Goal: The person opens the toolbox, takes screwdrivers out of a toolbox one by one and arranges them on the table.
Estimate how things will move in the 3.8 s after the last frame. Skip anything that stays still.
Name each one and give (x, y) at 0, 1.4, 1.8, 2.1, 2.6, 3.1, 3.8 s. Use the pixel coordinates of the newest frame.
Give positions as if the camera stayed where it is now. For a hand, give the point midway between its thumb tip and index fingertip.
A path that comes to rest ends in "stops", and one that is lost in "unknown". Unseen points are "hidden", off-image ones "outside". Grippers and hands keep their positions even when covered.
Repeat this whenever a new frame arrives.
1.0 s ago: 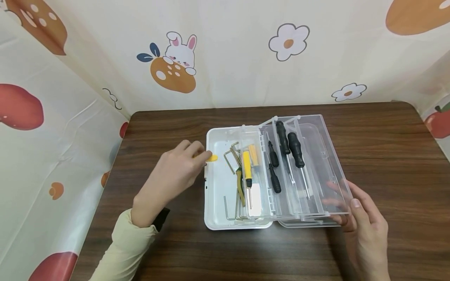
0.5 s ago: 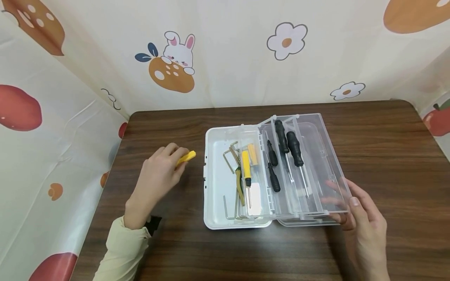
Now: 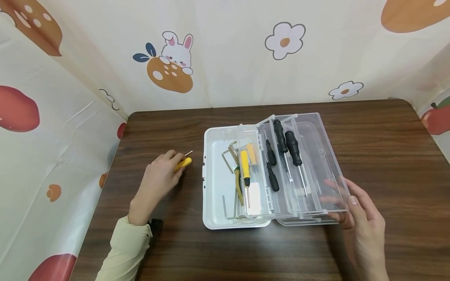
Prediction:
left hand: (182, 165) (183, 165) (195, 159) (215, 161) (246, 166) (251, 177) (257, 174)

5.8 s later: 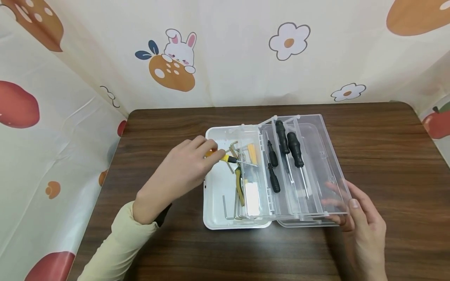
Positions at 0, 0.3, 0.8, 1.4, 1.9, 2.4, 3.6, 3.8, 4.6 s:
yellow-handled screwdriver: (228, 158) (209, 152) (187, 161) (182, 174) (183, 180) (183, 180) (180, 181) stops
left hand: (215, 159) (201, 155) (181, 166) (176, 179) (179, 184) (178, 184) (230, 171) (252, 179) (273, 187)

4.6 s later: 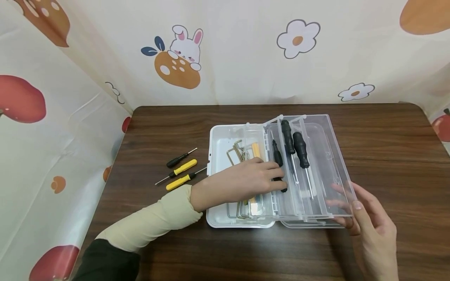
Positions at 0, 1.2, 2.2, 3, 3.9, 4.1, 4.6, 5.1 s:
small black screwdriver: (278, 179) (270, 180) (214, 159) (189, 175) (191, 185) (191, 185) (185, 190) (185, 190)
left hand: (277, 188) (272, 187) (217, 161) (190, 176) (192, 186) (191, 183) (201, 166) (238, 156)

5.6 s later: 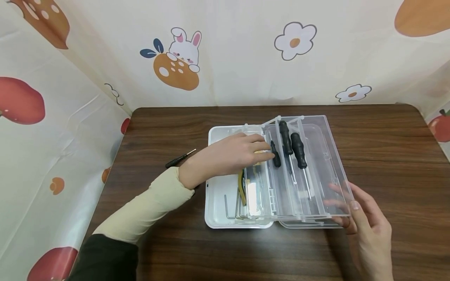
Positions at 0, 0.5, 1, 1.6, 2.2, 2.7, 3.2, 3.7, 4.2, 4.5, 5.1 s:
small black screwdriver: (274, 150) (274, 152) (272, 164) (267, 164) (224, 144) (182, 145) (173, 151) (172, 152) (172, 152) (169, 154) (169, 154)
left hand: (263, 159) (273, 160) (270, 161) (265, 161) (220, 146) (188, 146) (174, 151) (173, 152) (173, 152) (174, 151) (190, 143)

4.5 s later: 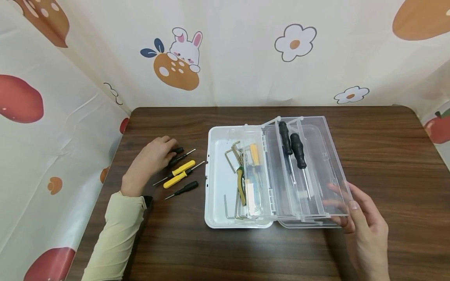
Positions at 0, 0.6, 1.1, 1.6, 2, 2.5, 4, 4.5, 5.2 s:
large black screwdriver: (302, 165) (302, 165) (302, 165) (302, 165) (302, 165) (302, 165) (303, 166) (304, 166) (287, 155)
left hand: (174, 151) (190, 142) (213, 138) (246, 133) (276, 136) (299, 145) (307, 160) (308, 159) (284, 148)

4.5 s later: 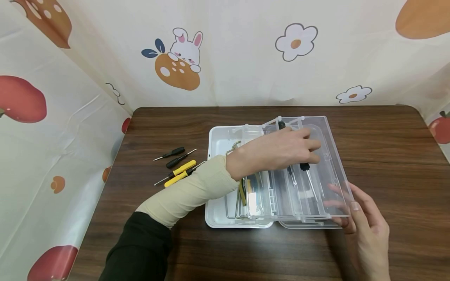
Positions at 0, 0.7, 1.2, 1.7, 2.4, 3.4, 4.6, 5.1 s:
large black screwdriver: (304, 166) (287, 155) (253, 137) (217, 131) (179, 135) (172, 145) stops
left hand: (309, 159) (284, 148) (250, 133) (215, 131) (176, 136) (168, 145) (181, 137) (210, 132)

